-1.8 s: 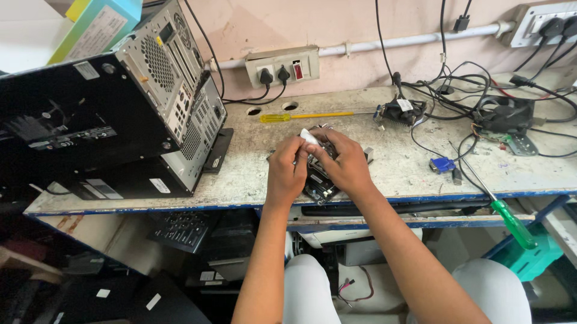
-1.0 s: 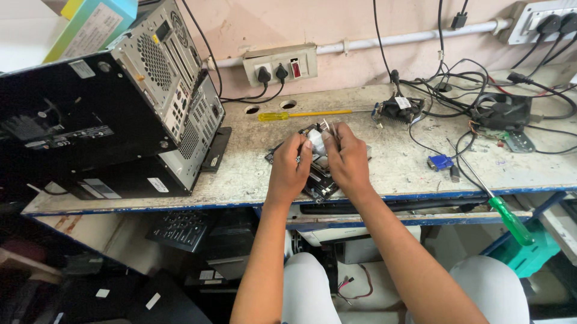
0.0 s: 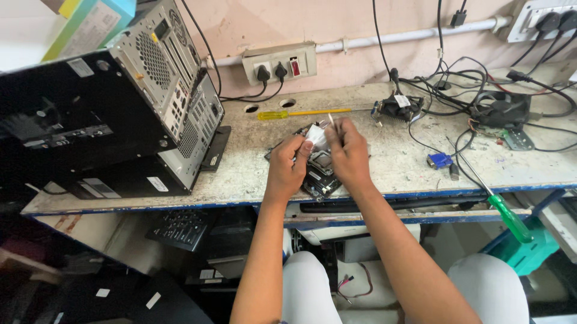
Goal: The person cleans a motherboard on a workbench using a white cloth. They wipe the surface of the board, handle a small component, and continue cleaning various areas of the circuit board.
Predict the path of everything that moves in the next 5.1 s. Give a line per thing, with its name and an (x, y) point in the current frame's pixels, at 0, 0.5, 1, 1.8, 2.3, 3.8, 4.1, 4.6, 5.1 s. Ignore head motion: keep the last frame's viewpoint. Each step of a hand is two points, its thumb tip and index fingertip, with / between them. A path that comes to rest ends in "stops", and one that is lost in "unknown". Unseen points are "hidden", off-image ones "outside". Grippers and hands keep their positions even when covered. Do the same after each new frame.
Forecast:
crumpled white cloth or wrapper: (316, 136) (314, 139) (315, 144) (303, 135) (310, 133) (311, 136) (312, 139) (324, 137) (320, 136)
left hand: (311, 141)/(305, 148) (310, 147)/(308, 141) (315, 149)/(310, 151) (298, 138)/(295, 142) (309, 139)/(305, 143) (306, 138)/(308, 144) (311, 139)/(310, 149) (324, 139)/(322, 146) (320, 140)/(318, 145)
right hand: (329, 130)/(330, 133) (311, 142)/(315, 126) (322, 135)/(322, 134) (309, 144)/(318, 142) (316, 139)/(324, 141) (322, 137)/(331, 146) (322, 138)/(331, 146) (331, 134)/(336, 140) (330, 131)/(333, 137)

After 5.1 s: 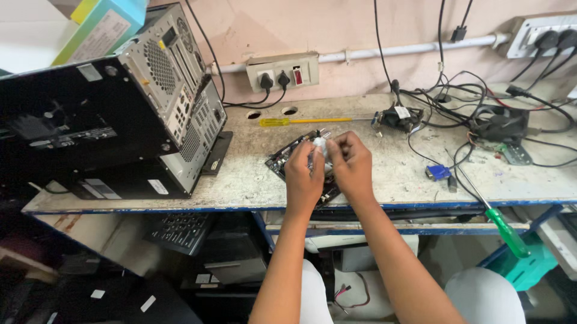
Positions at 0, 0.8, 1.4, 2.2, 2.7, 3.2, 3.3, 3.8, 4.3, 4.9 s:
crumpled white cloth or wrapper: (320, 145) (318, 147) (319, 147) (313, 154) (313, 154) (324, 165) (324, 164) (318, 160) (311, 149) (312, 153)
left hand: (320, 149)/(317, 154) (317, 148)/(315, 152) (318, 153)/(318, 152) (312, 156)/(308, 148) (302, 152)/(302, 149) (319, 158)/(313, 162) (320, 159)/(313, 163) (310, 154)/(311, 154) (312, 155)/(311, 154) (302, 153)/(304, 151)
right hand: (330, 140)/(333, 146) (326, 147)/(333, 155) (327, 147)/(332, 137) (324, 163)/(318, 150) (318, 158)/(318, 147) (326, 148)/(327, 146) (328, 146)/(329, 147) (323, 146)/(326, 144) (320, 151)/(325, 147) (308, 162)/(313, 144)

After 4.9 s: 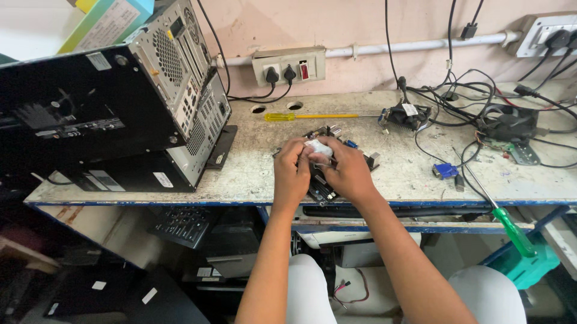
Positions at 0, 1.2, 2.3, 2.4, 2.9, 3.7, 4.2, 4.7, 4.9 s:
left hand: (309, 149)/(310, 146) (309, 151)/(311, 149) (306, 150)/(306, 142) (303, 150)/(304, 142) (306, 147)/(308, 140) (301, 148)/(298, 150) (299, 147)/(302, 159) (324, 157)/(312, 169) (322, 157)/(310, 171)
right hand: (313, 159)/(319, 140) (322, 153)/(330, 137) (321, 154)/(323, 149) (319, 154)/(323, 149) (316, 157)/(321, 146) (318, 152)/(320, 150) (308, 157)/(320, 150) (325, 145)/(331, 145) (326, 142)/(331, 143)

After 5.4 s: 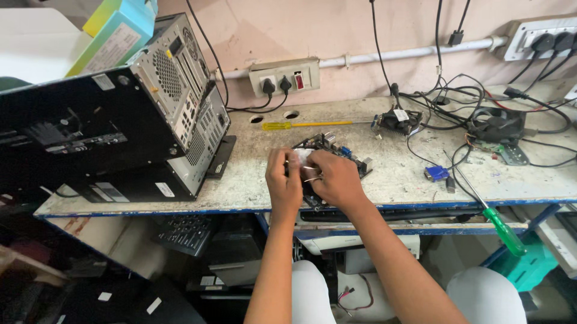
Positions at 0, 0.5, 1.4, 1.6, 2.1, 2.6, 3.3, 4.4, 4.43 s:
crumpled white cloth or wrapper: (303, 157) (302, 155) (301, 156) (307, 154) (314, 162) (312, 157) (298, 156) (309, 155) (308, 156)
left hand: (295, 153)/(295, 157) (301, 155)/(297, 158) (293, 152)/(294, 156) (302, 153)/(301, 151) (311, 157)/(304, 163) (299, 158)/(294, 167) (284, 157)/(294, 161) (307, 152)/(299, 150) (307, 151)/(299, 151)
right hand: (306, 170)/(311, 166) (306, 168)/(312, 170) (307, 162)/(314, 162) (309, 160)/(316, 156) (319, 152)/(319, 148) (329, 142)/(331, 141) (308, 162)/(310, 153) (310, 161)/(316, 152) (309, 162)/(315, 153)

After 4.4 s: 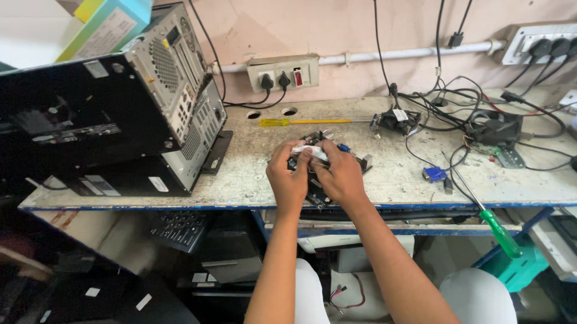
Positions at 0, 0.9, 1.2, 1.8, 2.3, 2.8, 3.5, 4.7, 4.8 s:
crumpled white cloth or wrapper: (310, 152) (301, 148) (308, 147) (308, 154) (305, 150) (314, 141) (323, 149) (302, 160) (297, 159)
left hand: (310, 147)/(301, 146) (292, 141)/(291, 148) (311, 152)/(300, 150) (299, 150)/(297, 153) (294, 152)/(291, 152) (317, 159)/(310, 150) (319, 164)/(318, 159) (294, 150)/(290, 151) (294, 148)/(291, 149)
right hand: (311, 158)/(317, 149) (308, 157)/(312, 145) (323, 151)/(321, 139) (316, 154)/(317, 144) (310, 156)/(311, 141) (324, 149)/(328, 145) (331, 140)/(330, 156) (298, 169)/(306, 152) (303, 166)/(306, 153)

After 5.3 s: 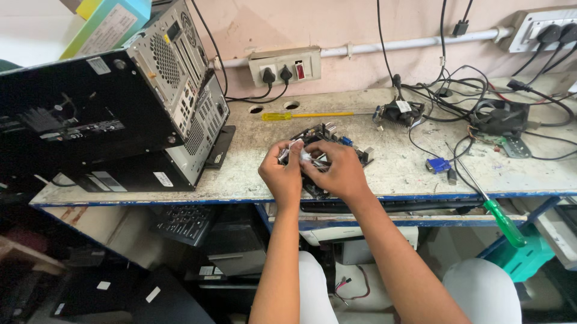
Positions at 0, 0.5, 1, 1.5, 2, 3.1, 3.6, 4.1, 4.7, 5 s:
crumpled white cloth or wrapper: (299, 152) (298, 154) (303, 143) (304, 139) (301, 143) (304, 147) (326, 140) (320, 150) stops
left hand: (300, 142)/(295, 148) (293, 141)/(291, 149) (289, 140)/(295, 148) (303, 145)/(305, 143) (303, 143)/(303, 149) (312, 149)/(313, 150) (325, 154)/(324, 154) (314, 151)/(303, 132) (309, 150)/(310, 144) (310, 152)/(309, 138)
right hand: (302, 164)/(307, 149) (308, 166)/(312, 164) (314, 146)/(315, 143) (315, 151)/(322, 137) (312, 153)/(321, 134) (319, 150)/(318, 137) (332, 135)/(338, 135) (330, 143)/(331, 134) (334, 135)/(333, 127) (331, 138)/(335, 126)

